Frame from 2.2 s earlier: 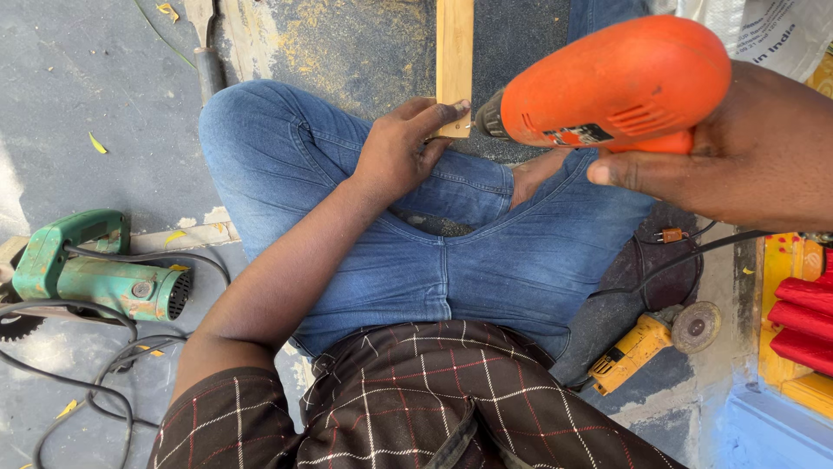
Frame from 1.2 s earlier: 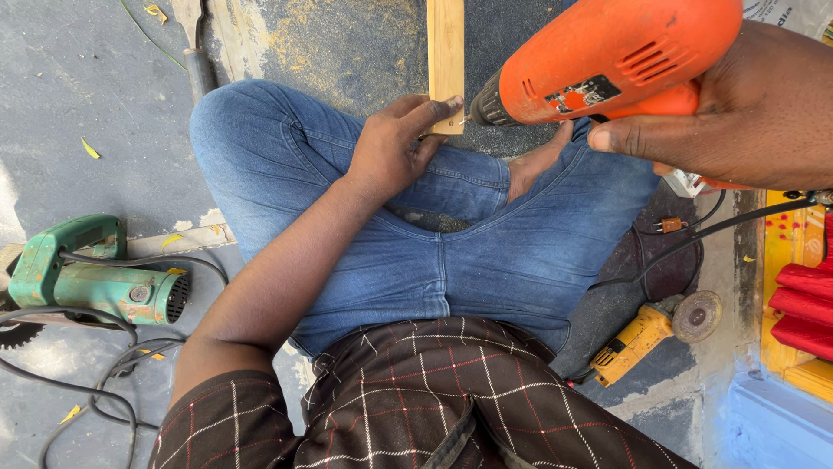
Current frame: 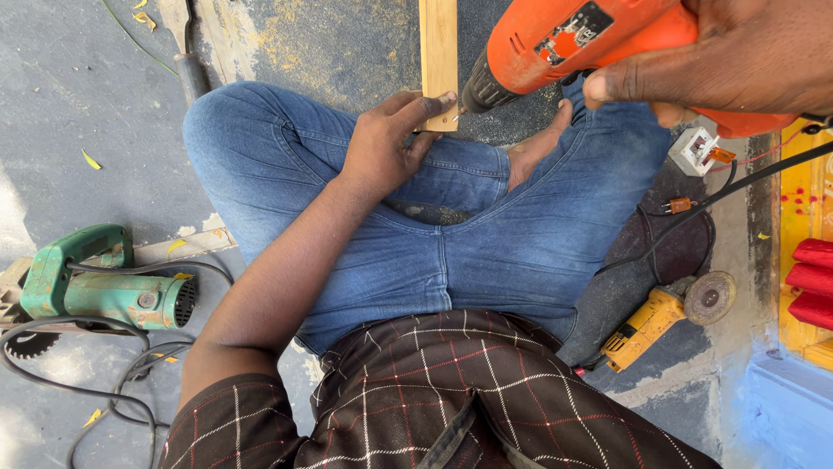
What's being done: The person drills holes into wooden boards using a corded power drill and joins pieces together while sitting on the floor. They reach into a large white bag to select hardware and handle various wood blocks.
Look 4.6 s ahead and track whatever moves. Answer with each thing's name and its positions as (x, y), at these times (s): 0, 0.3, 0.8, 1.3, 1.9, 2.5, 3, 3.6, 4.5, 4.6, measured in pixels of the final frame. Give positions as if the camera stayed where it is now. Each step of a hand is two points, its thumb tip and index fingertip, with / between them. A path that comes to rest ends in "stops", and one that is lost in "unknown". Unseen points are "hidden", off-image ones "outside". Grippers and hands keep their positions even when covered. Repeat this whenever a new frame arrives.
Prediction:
orange corded power drill: (579, 36) (575, 38) (568, 40) (568, 38) (563, 44) (557, 56) (563, 62) (574, 70) (569, 68) (566, 65)
L-shaped joined wooden boards: (439, 69) (437, 69) (435, 71) (438, 70) (436, 71) (447, 70) (454, 80) (453, 77) stops
right hand: (592, 98)/(592, 52) (582, 100)/(584, 54) (579, 98)/(580, 64) (584, 94)/(591, 64) (577, 99)/(573, 57) (566, 107)/(544, 60) (580, 118)/(573, 74) (586, 143)/(558, 85) (577, 131)/(573, 101) (576, 126)/(584, 104)

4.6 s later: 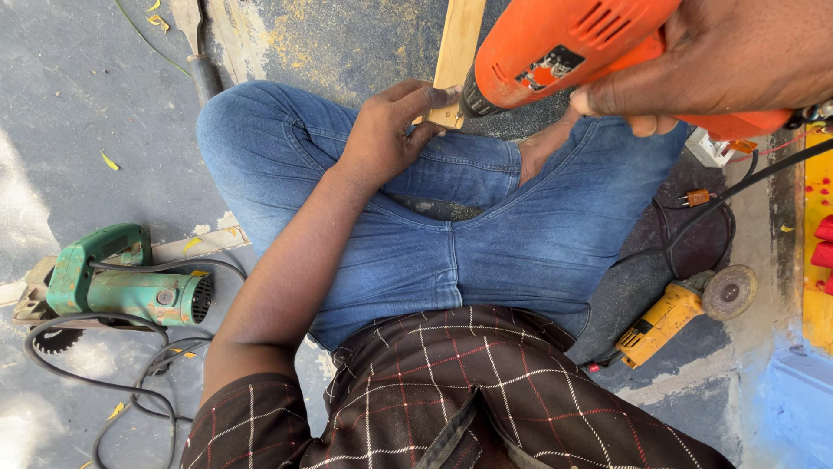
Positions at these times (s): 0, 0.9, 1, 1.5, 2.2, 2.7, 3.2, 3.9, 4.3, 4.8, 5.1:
orange corded power drill: (573, 50) (657, 50) (673, 38) (520, 84) (497, 115) (485, 134) (477, 145) (501, 176) (495, 235) (493, 229) (499, 226)
L-shaped joined wooden boards: (454, 63) (449, 64) (444, 59) (466, 3) outside (423, 30) stops
left hand: (439, 131)/(456, 92) (453, 139)/(456, 86) (452, 122)/(449, 81) (446, 120)/(441, 105) (446, 108)/(444, 77) (474, 82)/(454, 85) (443, 0)/(417, 22) (394, 93)/(405, 80) (413, 79)/(424, 88) (419, 69)/(423, 87) (430, 71)/(437, 89)
right hand: (584, 114)/(592, 90) (585, 112)/(580, 79) (603, 117)/(594, 79) (504, 114)/(530, 49) (506, 151)/(511, 80) (505, 162)/(499, 95) (504, 171)/(502, 98) (499, 183)/(530, 126) (499, 230)/(517, 185) (500, 220)/(516, 178) (500, 219)/(520, 175)

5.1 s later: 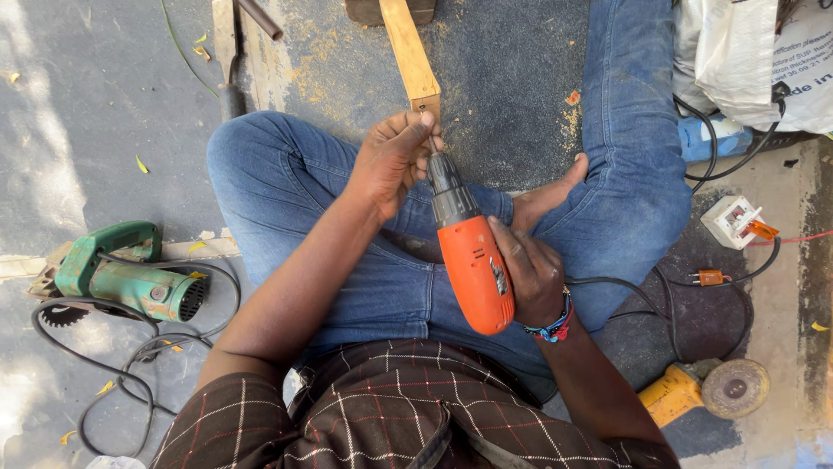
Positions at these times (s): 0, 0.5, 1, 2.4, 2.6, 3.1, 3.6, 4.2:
left hand: (430, 114)/(435, 130) (427, 114)/(448, 125) (428, 115)/(447, 128) (428, 34)/(427, 46) stops
right hand: (477, 257)/(499, 218) (473, 255)/(498, 205) (471, 256)/(498, 205) (464, 257)/(488, 207) stops

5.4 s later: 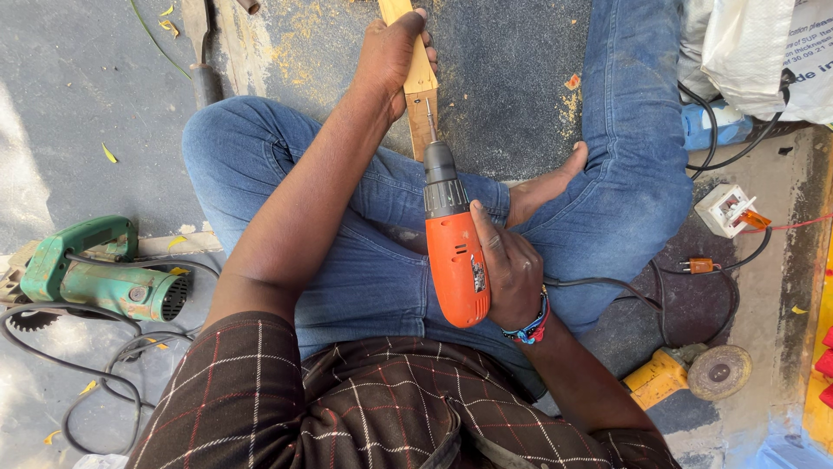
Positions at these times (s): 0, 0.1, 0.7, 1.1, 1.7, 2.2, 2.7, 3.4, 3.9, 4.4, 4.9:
L-shaped joined wooden boards: (419, 74) (418, 75) (417, 76) (419, 76) (418, 77) (418, 78) (420, 77) (427, 80) (431, 83) (432, 85) (438, 87)
left hand: (422, 16)/(421, 33) (422, 17)/(421, 31) (421, 16)/(422, 32) (423, 17)/(422, 36) (421, 18)/(414, 27) (421, 19)/(416, 31) (423, 18)/(419, 30) (430, 20)/(429, 35) (433, 21)/(430, 33) (437, 24)/(435, 36) (442, 28)/(435, 33)
right hand: (456, 253)/(483, 202) (457, 252)/(483, 200) (454, 254)/(485, 201) (456, 253)/(486, 200) (460, 255)/(488, 202) (461, 258)/(489, 203) (461, 257)/(488, 202) (462, 256)/(485, 203) (465, 251)/(477, 204) (466, 254)/(482, 204) (473, 248)/(474, 206)

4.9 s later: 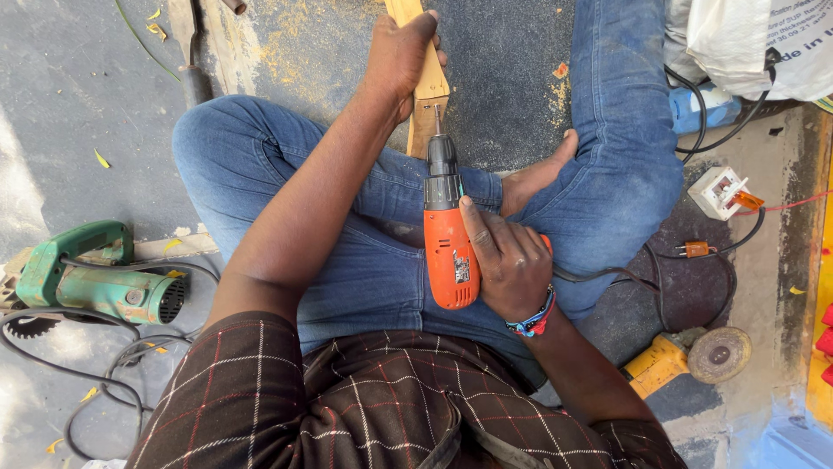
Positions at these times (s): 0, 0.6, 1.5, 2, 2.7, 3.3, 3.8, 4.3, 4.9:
orange corded power drill: (450, 250) (461, 253) (442, 246) (444, 255) (440, 259) (436, 261) (437, 256) (498, 151) (485, 99)
L-shaped joined wooden boards: (431, 79) (423, 84) (434, 82) (427, 89) (437, 95) (432, 100) (398, 73) (356, 78) (381, 92)
left hand: (433, 19)/(426, 25) (438, 18)/(435, 25) (439, 20)/(438, 31) (439, 23)/(434, 21) (445, 24)/(443, 36) (444, 27)/(444, 33) (403, 0)/(416, 18) outside outside
right hand: (470, 239)/(469, 197) (466, 246)/(482, 193) (474, 236)/(457, 196) (461, 246)/(467, 196) (461, 253)/(461, 202) (456, 252)/(462, 203) (460, 251)/(455, 204) (509, 187)/(537, 109) (490, 121)/(505, 70)

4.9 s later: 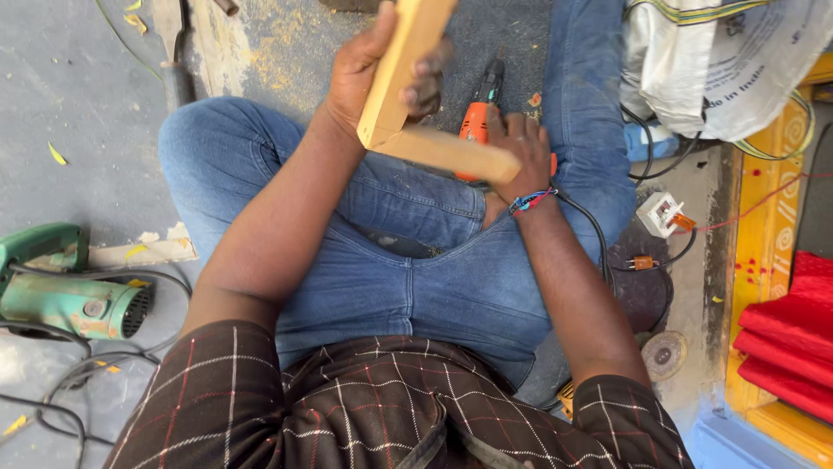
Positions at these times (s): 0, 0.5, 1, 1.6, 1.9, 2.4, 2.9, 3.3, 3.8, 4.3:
orange corded power drill: (478, 128) (560, 149) stops
L-shaped joined wooden boards: (391, 117) (485, 120) (486, 143) (485, 139) (486, 141) (472, 137) (494, 110) (465, 48) (470, 25) (478, 19)
left hand: (378, 5)/(431, 32) (401, 10)/(473, 13) (466, 65)/(455, 66) (470, 65)/(456, 65) (482, 65)/(465, 67) (464, 57)/(456, 44) (493, 85)/(491, 72) (451, 43)/(447, 35) (457, 36)/(444, 16) (469, 31)/(470, 18)
right hand: (477, 147)/(491, 103) (613, 82)/(578, 76) (615, 120)/(576, 85) (616, 107)/(562, 86) (610, 108)/(558, 92) (561, 86)/(525, 97) (508, 120)/(457, 146) (460, 128)/(474, 114) (478, 118)/(456, 125) (511, 117)/(462, 138)

